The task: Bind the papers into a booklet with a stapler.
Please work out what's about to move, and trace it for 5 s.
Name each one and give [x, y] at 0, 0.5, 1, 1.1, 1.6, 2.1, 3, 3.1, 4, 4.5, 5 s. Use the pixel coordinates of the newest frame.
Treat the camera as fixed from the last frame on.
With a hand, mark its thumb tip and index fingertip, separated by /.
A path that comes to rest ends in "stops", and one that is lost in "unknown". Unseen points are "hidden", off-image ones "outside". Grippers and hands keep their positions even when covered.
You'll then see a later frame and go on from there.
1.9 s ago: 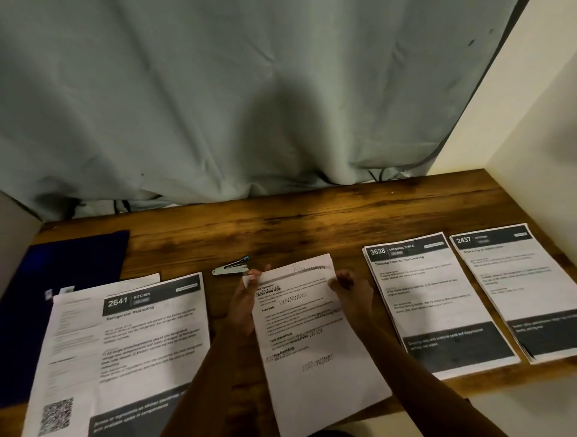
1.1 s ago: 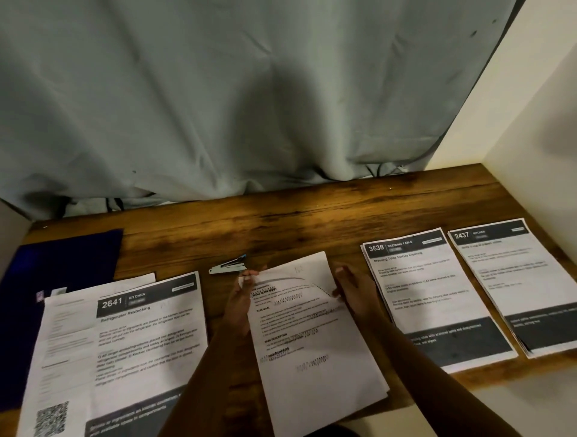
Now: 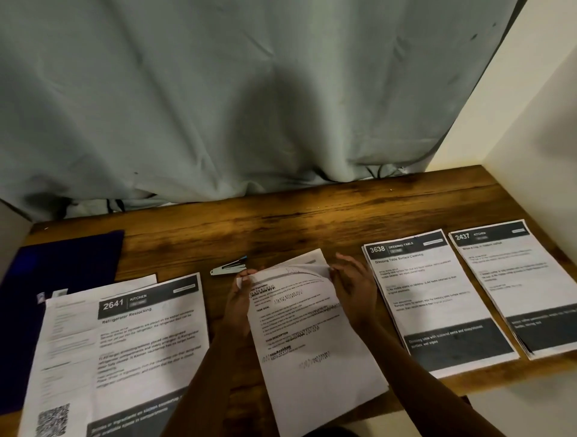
white paper stack with scribbled text: [311, 338] [313, 339] [312, 339] [312, 339] [311, 337] [311, 336] [310, 336] [311, 337] [309, 314] [306, 267] [306, 243]
left hand: [254, 280]/[261, 278] [256, 273]/[262, 280] [250, 276]/[259, 277] [250, 276]/[258, 277] [251, 278]/[258, 275] [249, 279]/[255, 278] [248, 278]/[253, 274] [248, 278]/[252, 274] [249, 255]/[256, 249] [271, 223]/[278, 209] [260, 202]/[274, 198]
right hand: [334, 270]/[331, 266] [332, 282]/[325, 289] [327, 273]/[330, 272] [328, 275]/[331, 274] [335, 287]/[331, 284] [330, 278]/[334, 269] [337, 289]/[337, 284] [336, 292]/[335, 288] [335, 258]/[328, 254] [354, 236]/[347, 237] [359, 222]/[353, 217]

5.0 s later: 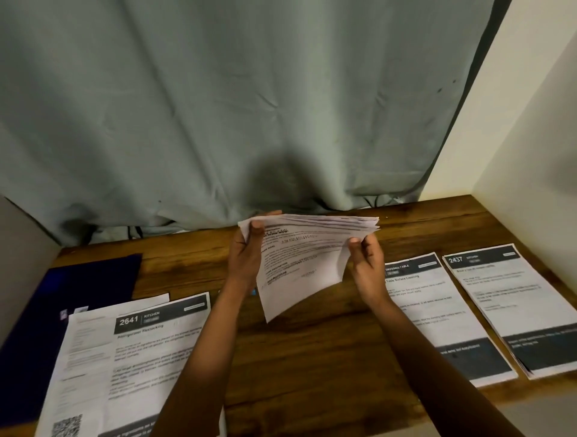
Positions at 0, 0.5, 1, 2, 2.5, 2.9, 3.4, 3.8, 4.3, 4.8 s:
white paper stack with scribbled text: [304, 257] [302, 277] [304, 248] [308, 344] [302, 360] [300, 363] [302, 362] [298, 360] stops
small silver and blue stapler: [253, 292] [253, 292] [253, 292] [253, 292] [253, 292] [253, 292] [224, 280] [244, 265] [238, 280] [236, 284]
left hand: [265, 218]/[276, 218] [267, 237]/[274, 239] [262, 214]/[279, 209] [247, 271]/[252, 257] [241, 301]/[247, 297] [236, 306]/[241, 304] [235, 308]/[242, 309] [234, 305]/[236, 298] stops
right hand: [351, 240]/[346, 236] [348, 252]/[344, 243] [345, 250]/[341, 240] [338, 319]/[330, 317] [331, 342]/[326, 338] [271, 279]/[265, 268] [240, 288]/[239, 281] [252, 278]/[253, 266] [248, 291]/[245, 279] [242, 295]/[239, 282]

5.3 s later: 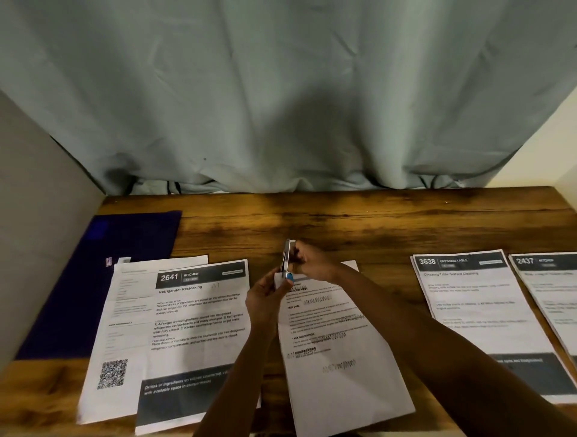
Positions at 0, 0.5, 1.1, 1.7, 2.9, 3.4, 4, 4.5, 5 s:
white paper stack with scribbled text: [338, 345] [338, 344] [329, 339] [329, 337] [319, 327] stops
small silver and blue stapler: [288, 259] [286, 261] [368, 258] [378, 270] stops
paper stack headed 3638: [482, 323] [482, 323] [482, 323] [482, 323] [463, 321] [464, 296] [472, 249] [456, 312] [452, 341]
left hand: [289, 283]/[286, 276] [286, 287]/[283, 278] [274, 277]/[274, 278] [289, 275]/[276, 254] [458, 323]/[444, 307] [445, 285]/[442, 284] [459, 271]/[444, 259] [442, 236]/[446, 225] [419, 265]/[423, 260]
right hand: [288, 270]/[284, 253] [288, 269]/[284, 251] [371, 263]/[375, 260] [377, 279]/[390, 262] [518, 320]/[536, 314] [532, 299]/[525, 291] [548, 275]/[541, 265] [514, 308]/[505, 307] [500, 300]/[503, 300]

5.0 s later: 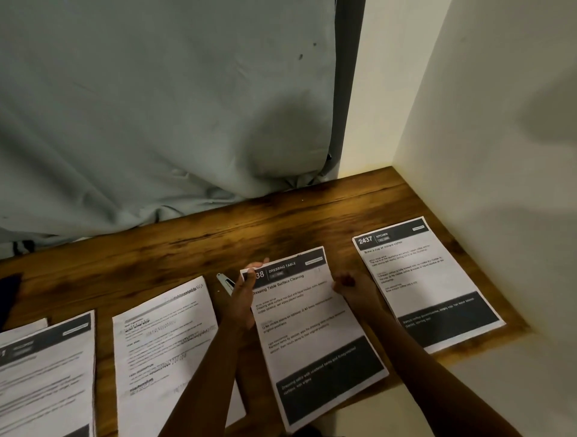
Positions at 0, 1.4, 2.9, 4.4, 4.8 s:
right hand: [332, 286]/[334, 284] [348, 269]/[338, 268] [345, 275]/[334, 276] [341, 278]/[331, 277] [330, 269]/[327, 262]

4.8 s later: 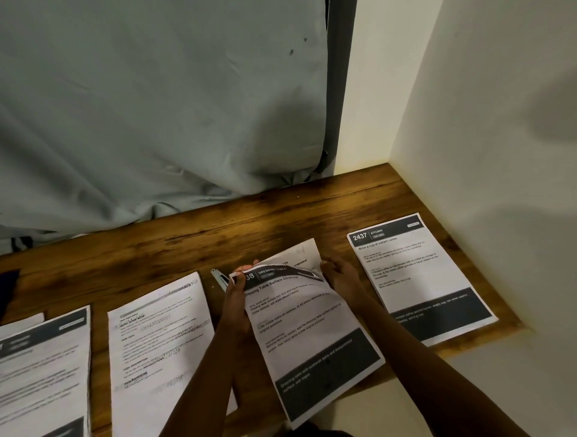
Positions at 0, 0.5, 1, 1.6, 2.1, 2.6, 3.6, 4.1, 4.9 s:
small silver and blue stapler: [221, 279] [221, 279] [221, 279] [221, 279] [221, 279] [221, 279] [221, 279] [217, 278] [262, 251]
paper stack headed 3638: [304, 331] [300, 330] [298, 329] [301, 305] [293, 256] [294, 276] [275, 358] [275, 360] [288, 344]
left hand: [245, 273]/[252, 269] [243, 273]/[248, 268] [242, 274]/[247, 267] [238, 250]/[246, 241] [254, 220]/[264, 206] [237, 225]/[247, 218] [207, 305]/[218, 299] [208, 310]/[214, 304] [224, 281]/[233, 276]
right hand: [323, 265]/[321, 258] [326, 275]/[327, 272] [328, 283]/[324, 284] [328, 245]/[329, 233] [342, 224]/[339, 207] [334, 230]/[328, 219] [242, 266]/[242, 262] [231, 281]/[235, 268] [265, 259]/[269, 245]

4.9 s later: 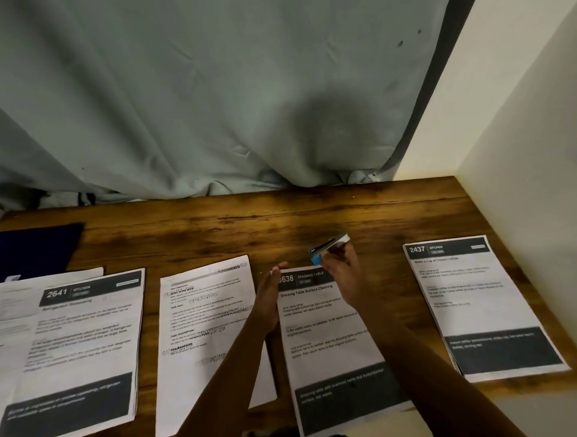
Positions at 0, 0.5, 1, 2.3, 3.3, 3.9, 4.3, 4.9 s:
small silver and blue stapler: [329, 248] [308, 248] [292, 253] [287, 264] [370, 262] [376, 266] stops
paper stack headed 3638: [335, 347] [335, 343] [337, 343] [337, 346] [334, 342] [323, 320] [320, 315] [314, 319]
left hand: [278, 270]/[287, 266] [269, 279]/[274, 271] [270, 282]/[267, 273] [285, 289]/[277, 281] [280, 275]/[278, 282] [263, 263]/[264, 266] [273, 298]/[262, 276] [278, 303]/[272, 282]
right hand: [323, 256]/[328, 243] [308, 265]/[308, 246] [295, 268]/[291, 251] [287, 271]/[285, 255] [371, 271]/[378, 271] [360, 292]/[358, 285] [361, 293]/[360, 288] [359, 300]/[369, 287]

